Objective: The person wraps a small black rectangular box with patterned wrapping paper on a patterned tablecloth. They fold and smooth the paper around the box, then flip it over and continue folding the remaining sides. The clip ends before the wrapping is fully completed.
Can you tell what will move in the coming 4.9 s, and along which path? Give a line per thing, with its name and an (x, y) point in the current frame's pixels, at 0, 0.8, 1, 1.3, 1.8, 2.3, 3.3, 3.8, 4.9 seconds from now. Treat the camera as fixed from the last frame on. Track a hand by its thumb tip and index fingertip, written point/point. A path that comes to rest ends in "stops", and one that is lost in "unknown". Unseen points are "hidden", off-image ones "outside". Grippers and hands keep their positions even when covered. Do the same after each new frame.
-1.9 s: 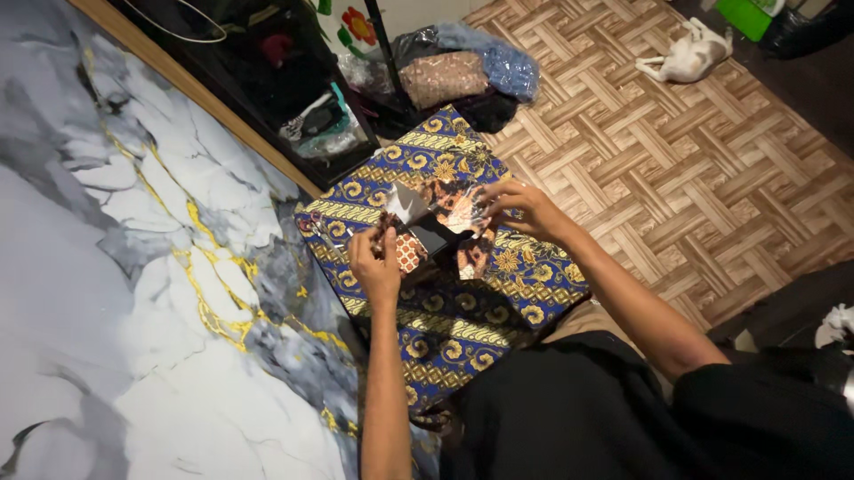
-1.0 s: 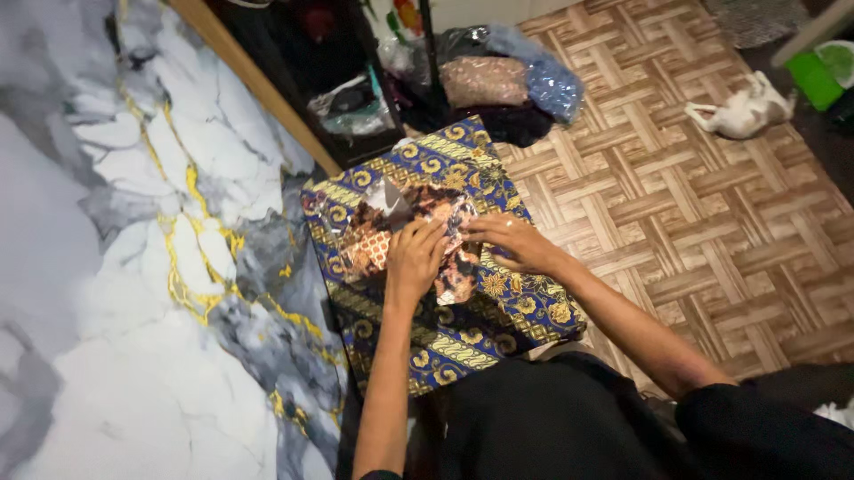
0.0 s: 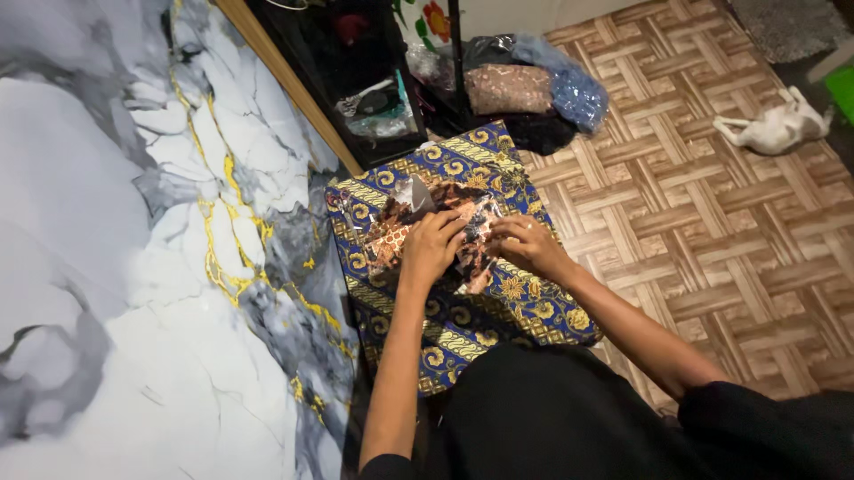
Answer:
left hand: (464, 235)/(464, 221) (459, 236)/(460, 222) (448, 234)/(461, 223) (457, 251)/(462, 226) (458, 252)/(458, 226) (472, 249)/(453, 213) (460, 242)/(437, 207) (448, 222)/(433, 206) (414, 238)/(404, 226)
right hand: (492, 253)/(490, 248) (469, 308)/(463, 272) (477, 273)/(483, 267) (479, 246)/(482, 244) (451, 230)/(460, 217) (478, 241)/(476, 222) (491, 204)/(493, 207) (469, 224)/(482, 199) (477, 210)/(483, 197)

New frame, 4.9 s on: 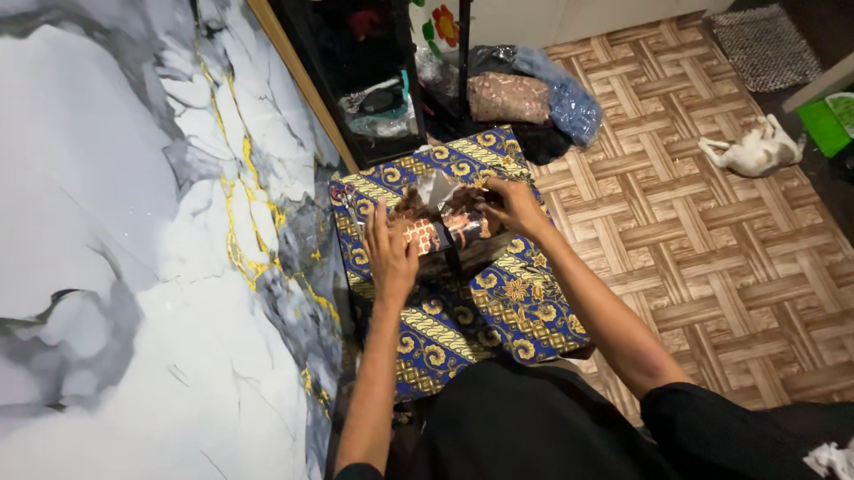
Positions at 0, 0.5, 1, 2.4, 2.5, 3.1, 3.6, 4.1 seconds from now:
left hand: (417, 234)/(408, 222) (387, 243)/(394, 219) (387, 246)/(394, 221) (394, 213)/(410, 200) (392, 213)/(409, 199) (435, 224)/(421, 230) (450, 237)/(430, 229) (461, 233)/(434, 216)
right hand: (480, 208)/(486, 195) (477, 199)/(469, 193) (478, 216)/(456, 205) (468, 204)/(454, 190) (474, 201)/(458, 186) stops

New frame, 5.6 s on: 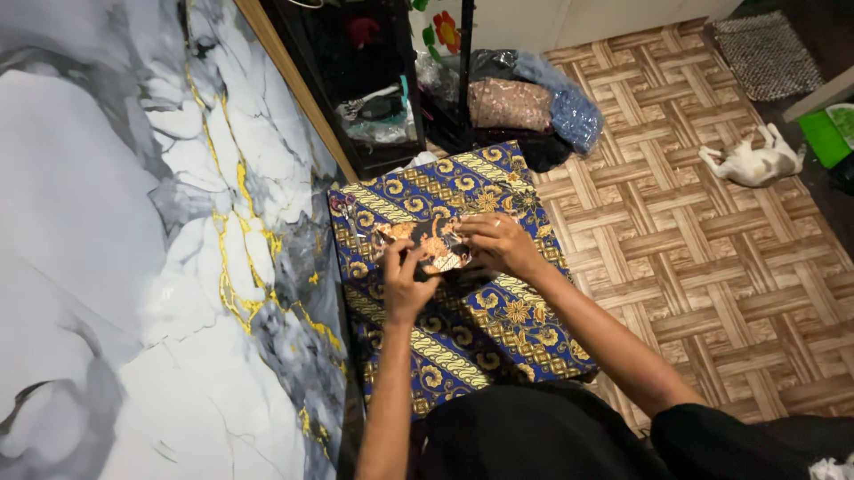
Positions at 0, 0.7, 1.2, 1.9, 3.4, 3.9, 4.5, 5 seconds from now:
black rectangular box: (443, 267) (443, 267) (455, 248) (452, 248) (460, 264) (454, 256) stops
patterned wrapping paper with white back: (434, 249) (446, 240) (451, 232) (445, 238) (454, 261) (445, 264) (445, 262) (453, 254)
left hand: (434, 276)/(424, 252) (446, 257)/(437, 251) (459, 258)/(450, 200) (448, 261)/(445, 214) (433, 295)/(396, 277) (390, 297)/(377, 280) (450, 286)/(433, 265) (415, 243)/(395, 223)
right hand: (468, 249)/(467, 243) (476, 260)/(474, 252) (466, 265)/(478, 257) (453, 261)/(463, 215) (504, 252)/(514, 233) (480, 277)/(481, 248) (476, 264)/(470, 228) (472, 218)/(477, 180)

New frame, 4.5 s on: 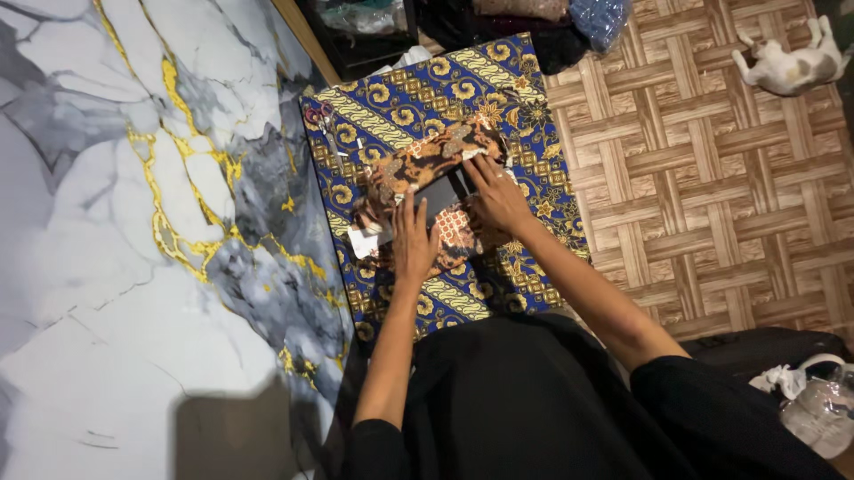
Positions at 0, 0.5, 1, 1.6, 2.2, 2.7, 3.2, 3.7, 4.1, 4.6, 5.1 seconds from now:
patterned wrapping paper with white back: (435, 195) (446, 191) (440, 192) (434, 175) (422, 178) (414, 177) (414, 180) (414, 176) (417, 168) (422, 172) (439, 156)
left hand: (439, 223)/(421, 198) (402, 171)/(381, 146) (408, 167)/(392, 143) (414, 162)/(392, 154) (422, 169)/(412, 164) (514, 203)/(492, 184) (517, 213)/(496, 192) (516, 209)/(496, 187) (518, 205)/(498, 183) (517, 211)/(497, 188) (492, 237)/(456, 197)
right hand: (470, 198)/(466, 157) (469, 145)/(478, 99) (519, 107)/(534, 74) (520, 94)/(517, 88) (520, 207)/(529, 191) (525, 204)/(531, 181) (531, 181)/(532, 181) (518, 168)/(522, 164) (522, 162)/(525, 161) (537, 161)/(539, 161) (552, 177)/(553, 170)

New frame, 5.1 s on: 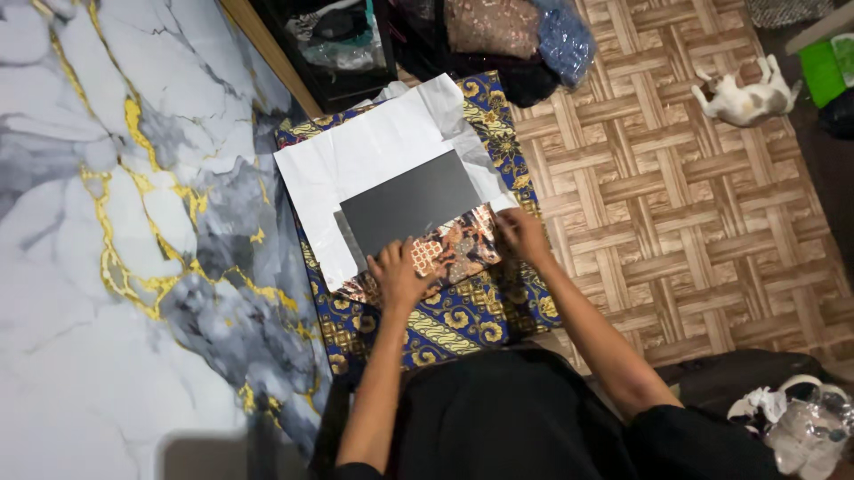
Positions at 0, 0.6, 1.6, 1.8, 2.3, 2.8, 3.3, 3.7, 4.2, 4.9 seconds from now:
black rectangular box: (415, 221) (415, 221) (415, 221) (415, 221) (415, 221) (415, 221) (415, 221) (415, 221) (423, 225) (427, 235)
patterned wrapping paper with white back: (398, 195) (384, 212) (390, 229) (399, 231) (413, 242) (413, 242) (413, 242) (413, 242) (427, 230) (435, 237)
left hand: (444, 275)/(408, 236) (427, 336)/(433, 329) (444, 350)/(437, 345) (439, 350)/(434, 350) (388, 351)/(368, 339) (387, 321)/(363, 303) (391, 327)/(362, 302) (398, 339)/(360, 315) (406, 334)/(356, 311) (412, 313)/(361, 278)
right hand: (499, 216)/(500, 209) (478, 224)/(469, 203) (503, 290)/(495, 265) (493, 282)/(486, 259) (477, 280)/(491, 246) (462, 289)/(486, 248) (460, 281)/(474, 241) (438, 221)/(451, 173) (426, 193)/(453, 154) (460, 233)/(479, 196)

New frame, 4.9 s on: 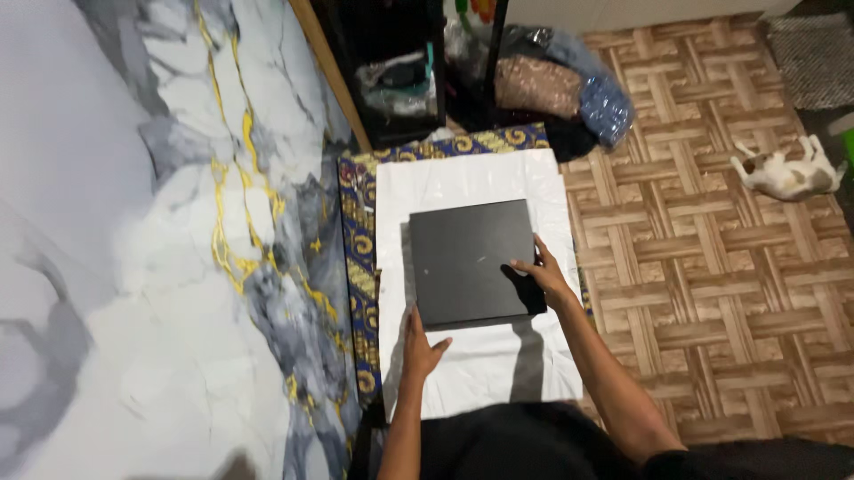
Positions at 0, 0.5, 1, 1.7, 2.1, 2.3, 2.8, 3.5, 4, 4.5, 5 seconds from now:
black rectangular box: (476, 263) (471, 246) (473, 233) (497, 246) (472, 247) (474, 246) (477, 255) stops
left hand: (457, 335)/(412, 297) (455, 332)/(420, 296) (455, 332)/(431, 296) (459, 320)/(439, 288) (463, 322)/(429, 293) (467, 329)/(417, 291) (450, 317)/(426, 288) (407, 341)/(393, 324) (453, 326)/(446, 297) (417, 285)/(413, 274) (428, 259)/(417, 240)
right hand: (510, 261)/(527, 231) (519, 261)/(537, 256) (528, 239)/(537, 234) (554, 207)/(543, 202) (516, 193)/(504, 196) (512, 191)/(503, 199) (514, 277)/(532, 261) (552, 319)/(575, 298) (534, 302)/(535, 297) (532, 237)/(542, 227) (519, 231)/(525, 215)

